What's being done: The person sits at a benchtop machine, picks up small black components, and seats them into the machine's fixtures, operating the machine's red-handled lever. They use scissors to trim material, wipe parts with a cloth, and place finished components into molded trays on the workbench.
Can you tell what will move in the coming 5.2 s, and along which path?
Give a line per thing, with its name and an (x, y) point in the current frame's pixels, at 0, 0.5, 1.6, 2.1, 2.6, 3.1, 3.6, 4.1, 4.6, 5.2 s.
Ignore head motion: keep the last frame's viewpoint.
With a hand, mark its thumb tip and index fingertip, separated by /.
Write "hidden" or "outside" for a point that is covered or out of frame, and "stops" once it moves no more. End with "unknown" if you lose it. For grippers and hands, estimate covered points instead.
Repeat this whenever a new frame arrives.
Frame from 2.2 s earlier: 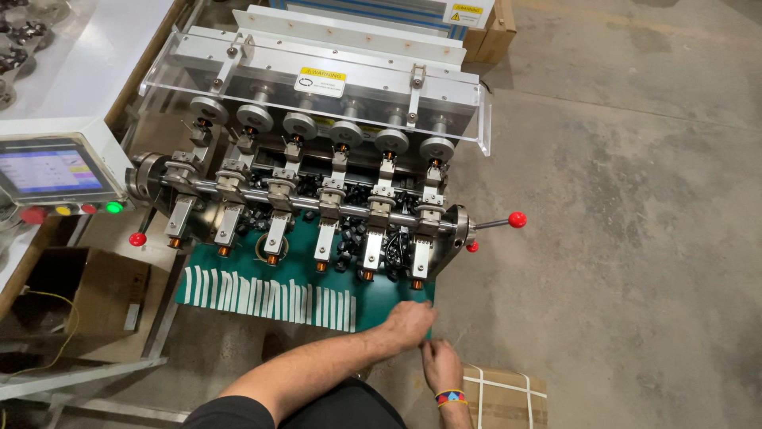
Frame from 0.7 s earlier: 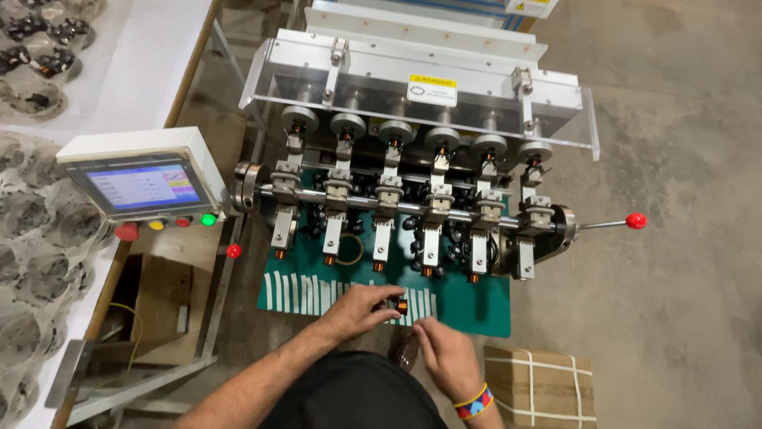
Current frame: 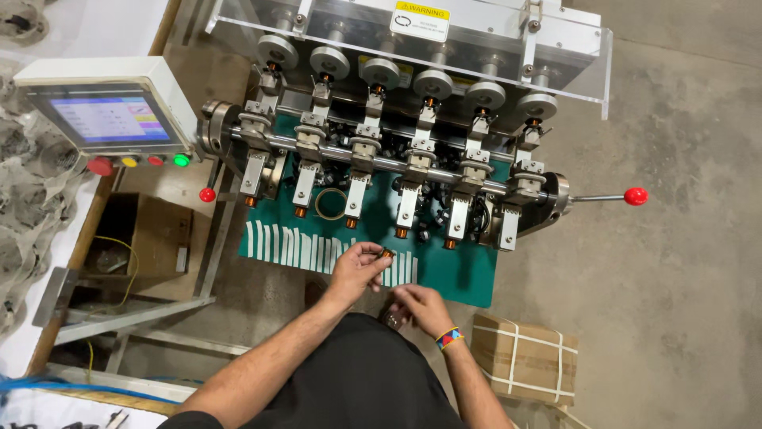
black bobbin with copper winding: (388, 254) (380, 277) (394, 275) (386, 278) (400, 299) (414, 288) (431, 276) (449, 263) stops
black bobbin with copper winding: (450, 243) (450, 243) (450, 243) (450, 243) (450, 243) (450, 243) (445, 258) (387, 243) (395, 254) (398, 257)
white tape strip: (414, 271) hidden (400, 286) (394, 276) hidden hidden hidden hidden hidden hidden
left hand: (388, 262)/(383, 251) (384, 288)/(376, 264) (382, 276)/(392, 272) (377, 290)/(399, 250) (403, 301)/(397, 275) (473, 264)/(474, 256) (408, 289)/(417, 277) (390, 259)/(396, 239) (396, 265)/(401, 249) (399, 265)/(394, 253)
right hand: (400, 292)/(395, 292) (409, 263)/(413, 261) (405, 288)/(404, 284) (398, 278)/(400, 271) (405, 301)/(406, 294) (444, 280)/(451, 281) (446, 254)/(431, 268) (400, 281)/(395, 287) (405, 283)/(395, 294) (381, 292)/(379, 301)

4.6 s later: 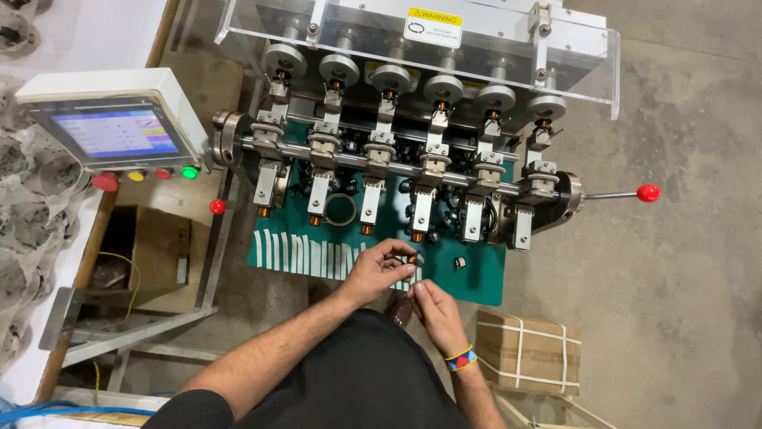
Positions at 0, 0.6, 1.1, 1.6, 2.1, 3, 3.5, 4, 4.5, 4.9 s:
black bobbin with copper winding: (416, 259) (415, 261) (388, 277) (409, 267) (403, 275) (421, 301) (457, 261) stops
black bobbin with copper winding: (417, 236) (417, 236) (417, 236) (417, 236) (417, 236) (417, 236) (417, 236) (412, 245) (395, 252) (412, 274)
white tape strip: (419, 274) (419, 274) (419, 274) (406, 296) (407, 279) hidden hidden hidden hidden hidden
left hand: (412, 269)/(415, 253) (412, 268)/(405, 256) (391, 288)/(386, 266) (397, 284)/(407, 260) (398, 279)/(406, 269) (419, 300)/(411, 282) (444, 247)/(446, 240) (387, 281)/(394, 264) (398, 261)/(401, 243) (405, 282)/(413, 264)
right hand: (419, 285)/(409, 296) (395, 295)/(394, 304) (409, 250)/(410, 247) (404, 272)/(406, 258) (416, 288)/(418, 285) (423, 310)/(421, 295) (456, 264)/(462, 258) (418, 241)/(405, 255) (411, 280)/(398, 294) (430, 266)/(423, 275)

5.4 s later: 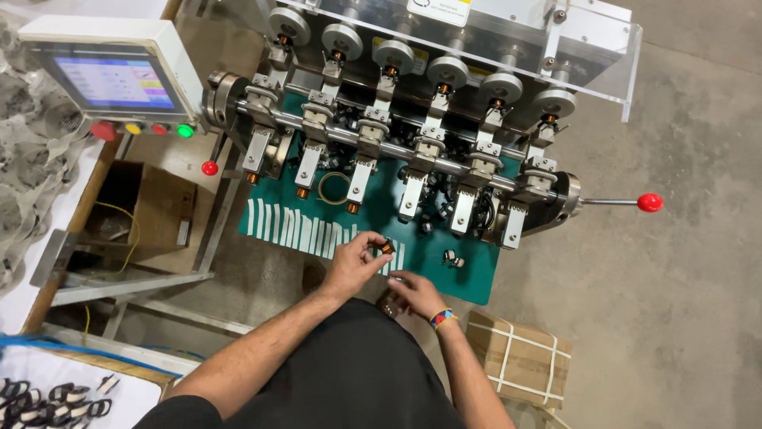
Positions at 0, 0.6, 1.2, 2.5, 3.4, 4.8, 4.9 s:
black bobbin with copper winding: (387, 248) (378, 255) (384, 244) (394, 288) (432, 257) stops
black bobbin with copper winding: (352, 207) (352, 207) (352, 207) (352, 207) (352, 207) (386, 239) (390, 240)
white tape strip: (400, 256) (372, 291) (392, 259) hidden hidden hidden hidden
left hand: (388, 259)/(382, 242) (378, 269)/(384, 243) (384, 259)/(389, 237) (396, 285)/(394, 263) (373, 237)/(379, 232) (382, 248)/(385, 229) (385, 249)/(386, 231)
right hand: (391, 282)/(389, 279) (386, 276)/(388, 267) (395, 281)/(393, 281) (396, 298)/(401, 286) (380, 260)/(382, 250) (391, 269)/(382, 280) (382, 274)/(373, 286)

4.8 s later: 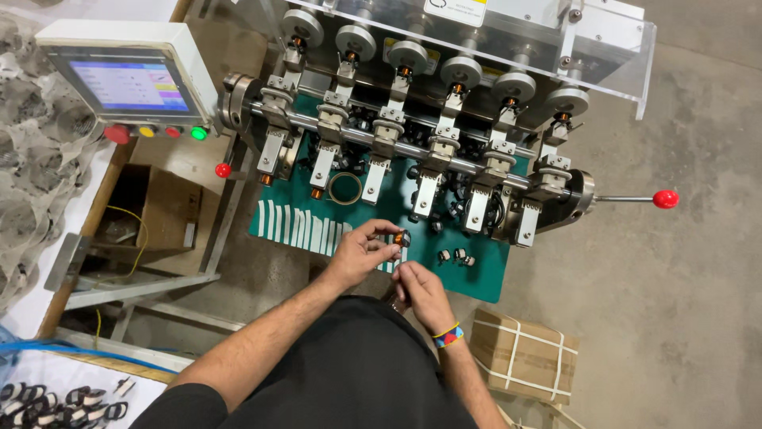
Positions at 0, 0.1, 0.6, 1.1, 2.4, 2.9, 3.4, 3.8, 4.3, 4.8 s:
black bobbin with copper winding: (401, 238) (404, 239) (376, 243) (359, 241) (400, 263) (386, 266) (435, 258) stops
black bobbin with copper winding: (317, 193) (317, 193) (317, 193) (317, 193) (317, 193) (317, 193) (317, 193) (317, 193) (325, 248) (369, 255)
left hand: (396, 247)/(398, 229) (398, 248)/(398, 230) (377, 253)/(371, 238) (363, 257)/(362, 231) (398, 274)/(411, 244) (389, 280)/(391, 241) (335, 177)/(334, 168) (325, 230)/(336, 222) (328, 263)/(340, 242) (370, 268)/(384, 248)
right hand: (404, 268)/(395, 279) (395, 273)/(386, 285) (391, 270)/(389, 265) (391, 258)/(392, 256) (426, 257)/(423, 248) (393, 284)/(393, 264) (429, 253)/(437, 249) (344, 218)/(345, 208) (354, 243)/(349, 269) (397, 245)/(398, 248)

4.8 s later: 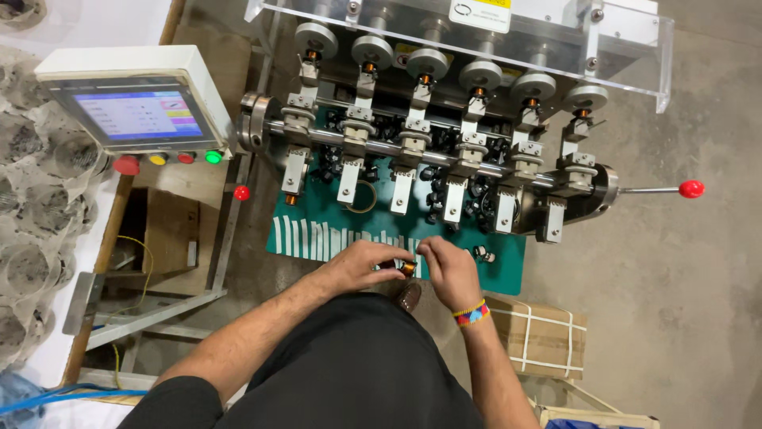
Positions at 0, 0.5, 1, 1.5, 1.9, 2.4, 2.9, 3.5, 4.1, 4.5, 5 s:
black bobbin with copper winding: (407, 268) (421, 241) (387, 257) (410, 253) (400, 250) (416, 263) (427, 274) (438, 265) (445, 248) stops
black bobbin with copper winding: (290, 199) (290, 199) (290, 199) (290, 199) (290, 199) (290, 199) (290, 199) (290, 199) (290, 199) (291, 204) (347, 233)
white tape strip: (413, 254) (413, 254) (413, 254) (407, 284) (408, 264) (411, 264) (428, 274) hidden hidden hidden hidden
left hand: (401, 278)/(413, 256) (417, 250)/(410, 236) (388, 270)/(380, 245) (400, 268)/(413, 243) (400, 258)/(404, 240) (399, 262)/(411, 258) (423, 284)/(434, 240) (361, 221)/(343, 211) (320, 228)/(323, 219) (283, 239)/(282, 227) (360, 245)/(364, 225)
right hand: (426, 252)/(425, 254) (401, 275)/(397, 287) (408, 240)/(408, 236) (409, 257)/(412, 242) (416, 286)/(413, 286) (423, 263)/(422, 259) (431, 264)/(430, 258) (435, 259)/(437, 254) (339, 242)/(337, 226) (309, 201)/(302, 217) (382, 246)/(366, 269)

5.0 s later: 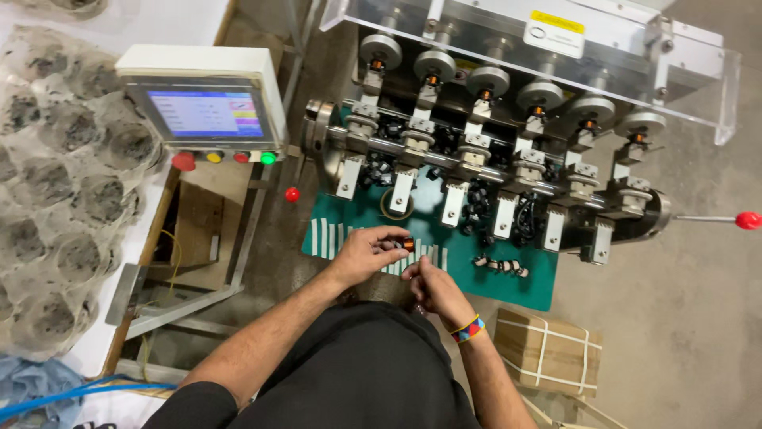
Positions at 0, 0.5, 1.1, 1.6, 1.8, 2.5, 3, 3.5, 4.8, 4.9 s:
black bobbin with copper winding: (407, 244) (471, 258) (451, 255) (431, 269) (443, 267) (458, 272) (476, 277) (491, 302) hidden hidden
white tape strip: (444, 259) (444, 259) (444, 259) (444, 259) (434, 296) (447, 275) (457, 272) (473, 294) hidden hidden
left hand: (404, 254)/(409, 234) (447, 264)/(450, 247) (434, 258)/(425, 246) (420, 277)/(409, 250) (429, 274)/(431, 244) (440, 274)/(447, 261) (454, 274)/(463, 269) (464, 302)/(479, 259) (482, 233)/(483, 218) (468, 237)/(473, 219)
right hand: (425, 257)/(406, 278) (459, 270)/(450, 282) (445, 280)/(445, 267) (440, 267)/(441, 262) (443, 290)/(442, 278) (461, 287)/(459, 284) (473, 270)/(473, 263) (475, 284)/(475, 279) (483, 368)/(480, 367) (478, 374)/(478, 370)

